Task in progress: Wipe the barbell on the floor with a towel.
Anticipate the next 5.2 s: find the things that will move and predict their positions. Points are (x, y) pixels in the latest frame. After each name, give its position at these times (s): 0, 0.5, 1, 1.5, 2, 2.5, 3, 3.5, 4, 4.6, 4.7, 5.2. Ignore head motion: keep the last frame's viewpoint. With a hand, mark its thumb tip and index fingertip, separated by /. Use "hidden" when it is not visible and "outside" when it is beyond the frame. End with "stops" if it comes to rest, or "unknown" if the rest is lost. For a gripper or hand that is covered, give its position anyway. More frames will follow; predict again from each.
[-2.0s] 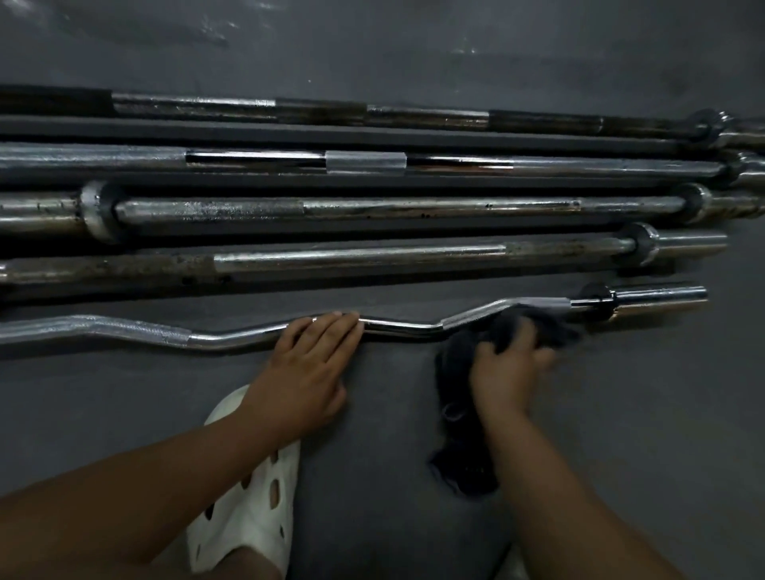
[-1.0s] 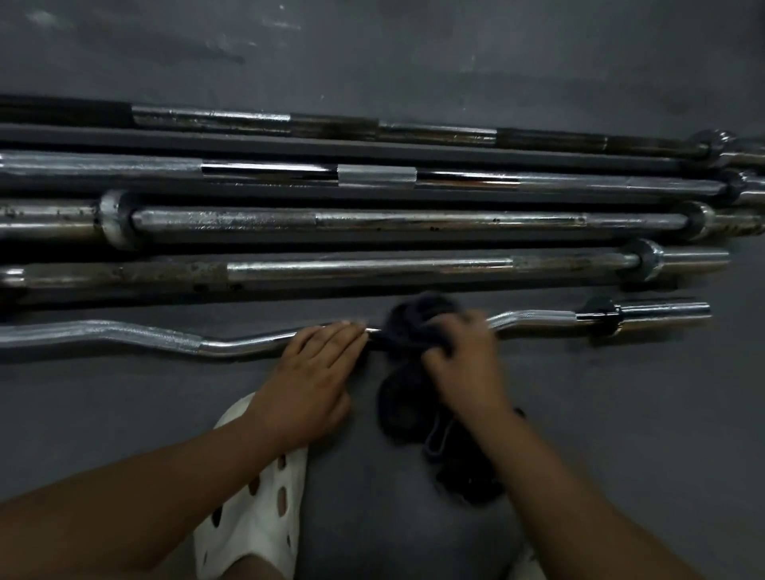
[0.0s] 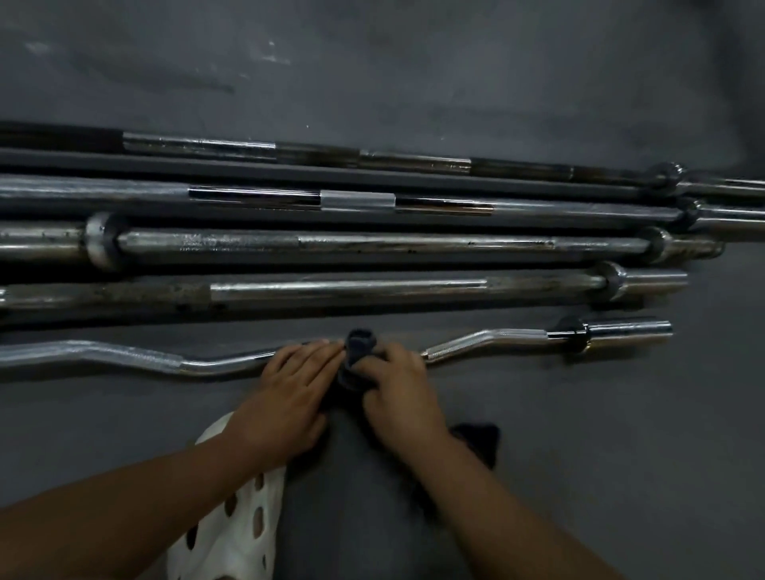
dark navy towel: (365, 383) (429, 397) (427, 386) (380, 357) (387, 363) (406, 406) (409, 388) (360, 370) (419, 393) (383, 396) (428, 396) (438, 401)
right hand: (379, 391)/(352, 367) (456, 351)/(466, 325) (454, 351)/(476, 321) (358, 380)/(383, 378) (373, 380)/(398, 390) (430, 346)/(423, 315) (400, 383)/(440, 336) (362, 399)/(366, 340) (431, 377)/(461, 336) (398, 382)/(401, 343) (464, 365)/(469, 343) (470, 367)/(492, 331)

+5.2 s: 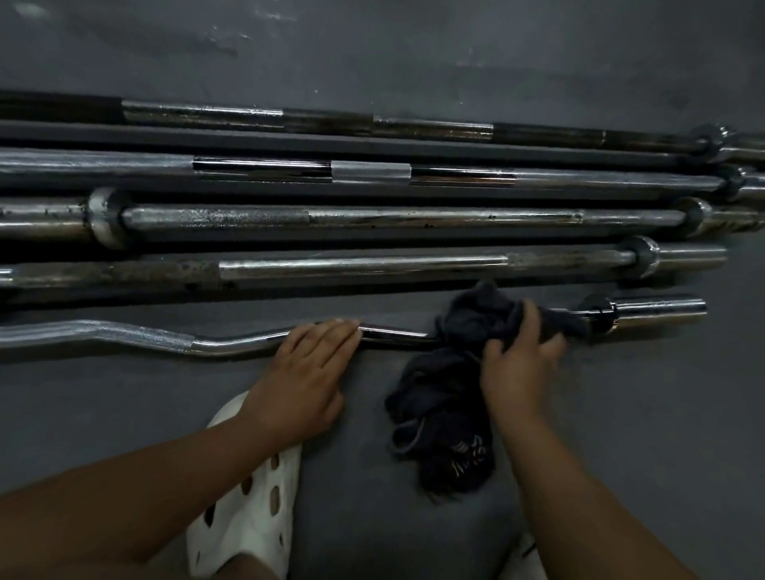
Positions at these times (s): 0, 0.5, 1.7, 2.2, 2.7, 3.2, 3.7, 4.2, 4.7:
dark navy towel: (454, 383) (400, 409) (370, 406) (416, 392) (385, 405) (390, 403) (393, 421) (411, 512) (382, 480)
left hand: (332, 395)/(351, 336) (331, 399)/(353, 337) (336, 397)/(352, 333) (330, 393)/(351, 333) (328, 394)/(349, 338) (333, 393)/(353, 335) (311, 393)/(334, 329) (200, 436)/(235, 343) (200, 402)/(230, 324)
right hand: (489, 348)/(513, 311) (409, 371)/(440, 315) (374, 362)/(366, 358) (477, 333)/(495, 319) (400, 374)/(417, 340) (411, 363)/(405, 323) (406, 385)/(404, 366) (439, 480)/(443, 460) (413, 417)/(427, 371)

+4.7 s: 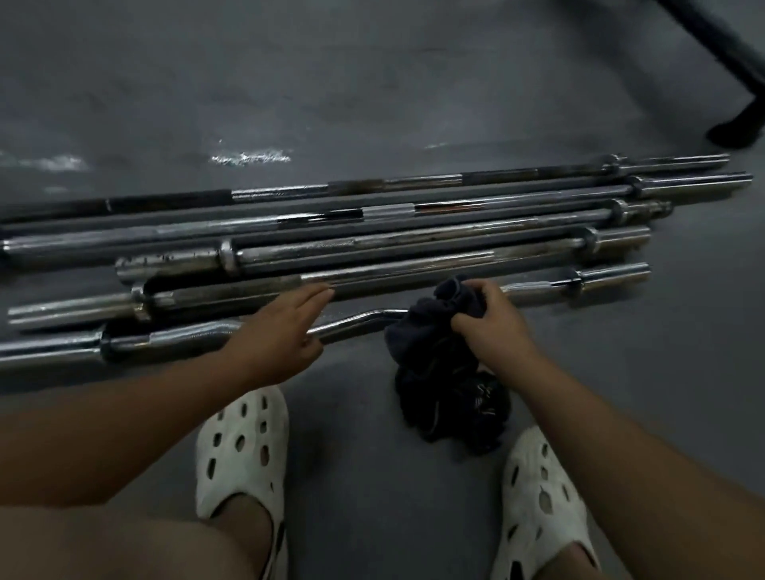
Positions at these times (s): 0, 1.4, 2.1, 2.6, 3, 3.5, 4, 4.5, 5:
dark navy towel: (442, 371) (383, 356) (406, 362) (387, 352) (379, 349) (326, 364) (362, 363) (399, 364) (344, 359)
left hand: (315, 339)/(329, 287) (288, 389)/(296, 334) (298, 379)/(296, 334) (298, 374)/(296, 325) (297, 385)/(304, 333) (294, 378)/(298, 328) stops
right hand: (453, 321)/(456, 290) (396, 341)/(397, 310) (418, 328)/(426, 313) (391, 342)/(395, 309) (379, 348)/(377, 314) (336, 366)/(313, 332) (376, 354)/(357, 316) (403, 345)/(413, 309) (349, 370)/(342, 327)

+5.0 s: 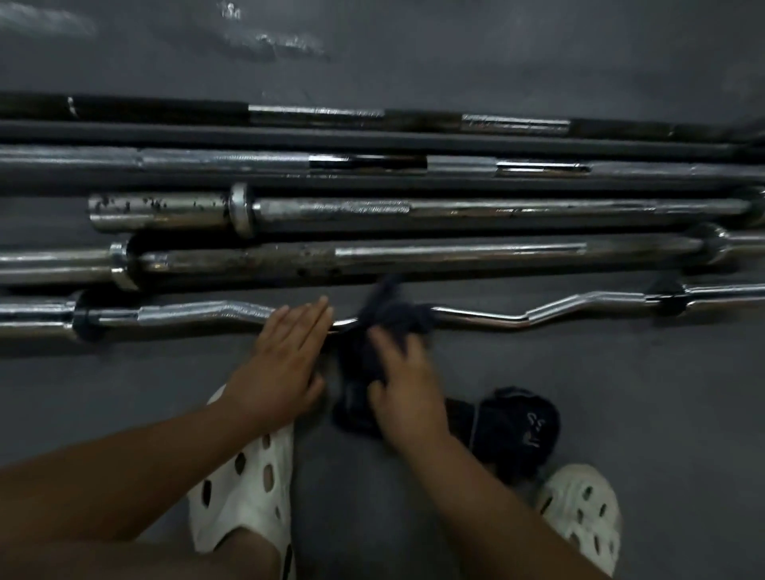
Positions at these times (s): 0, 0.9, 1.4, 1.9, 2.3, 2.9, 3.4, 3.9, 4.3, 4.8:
dark navy towel: (377, 365) (404, 358) (403, 351) (451, 375) (447, 372) (466, 376) (435, 376) (369, 360) (501, 421) (425, 376)
right hand: (381, 379)/(379, 324) (414, 346)/(399, 297) (401, 338)/(419, 299) (467, 334)/(486, 307) (460, 341)/(479, 312) (507, 328)/(522, 310) (445, 339)/(464, 305) (359, 366)/(353, 319) (336, 354)/(324, 318) (435, 344)/(425, 303)

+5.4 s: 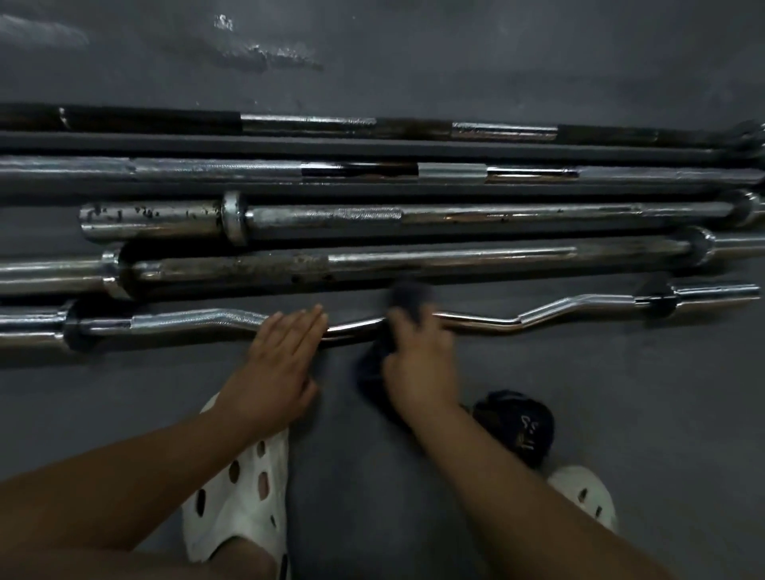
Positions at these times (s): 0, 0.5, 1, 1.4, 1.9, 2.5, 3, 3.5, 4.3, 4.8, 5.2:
dark navy towel: (392, 371) (357, 371) (447, 386) (445, 381) (433, 383) (383, 387) (427, 368) (432, 365) (463, 365) (423, 343) (391, 338)
right hand: (395, 358)/(391, 308) (375, 354)/(352, 311) (475, 356)/(491, 313) (480, 349)/(500, 321) (430, 353)/(470, 334) (352, 333)/(350, 330) (445, 341)/(475, 331) (403, 335)/(453, 314) (446, 360)/(494, 333) (400, 370)/(422, 332) (380, 380)/(380, 345)

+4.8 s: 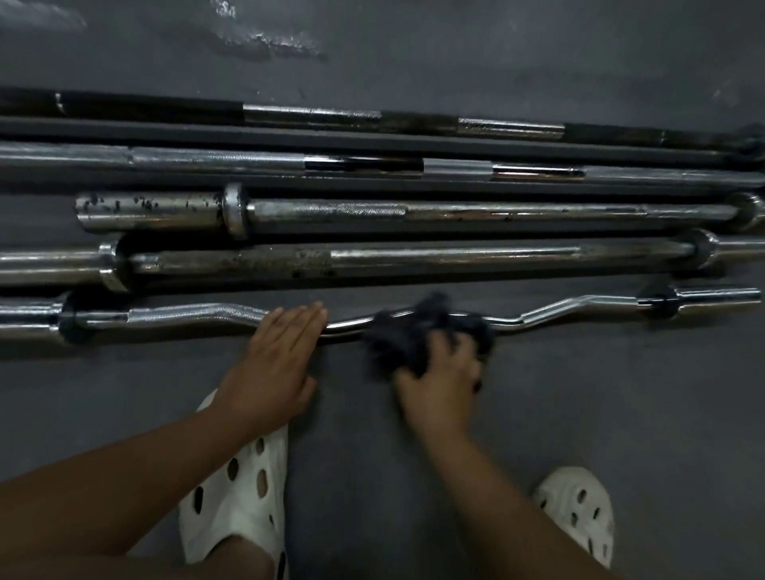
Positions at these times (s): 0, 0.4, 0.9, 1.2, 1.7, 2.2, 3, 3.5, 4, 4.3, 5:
dark navy towel: (424, 341) (393, 335) (406, 351) (371, 417) (365, 518) outside (298, 390) (276, 362) (233, 351) (303, 383) (270, 389)
left hand: (304, 379)/(318, 316) (305, 380)/(317, 317) (306, 378)/(318, 317) (298, 380)/(316, 315) (273, 412)/(304, 319) outside (176, 391)/(209, 314) (169, 378)/(204, 308) (160, 378)/(198, 311) (169, 387)/(206, 310) (169, 388)/(208, 300)
right hand: (401, 368)/(423, 330) (380, 377)/(381, 342) (393, 378)/(408, 349) (374, 421)/(421, 419) (370, 435)/(399, 419) (424, 539)/(400, 555) (234, 337)/(248, 306) (222, 374)/(225, 318) (227, 355)/(244, 309) (281, 325)/(310, 312) (300, 346)/(315, 308)

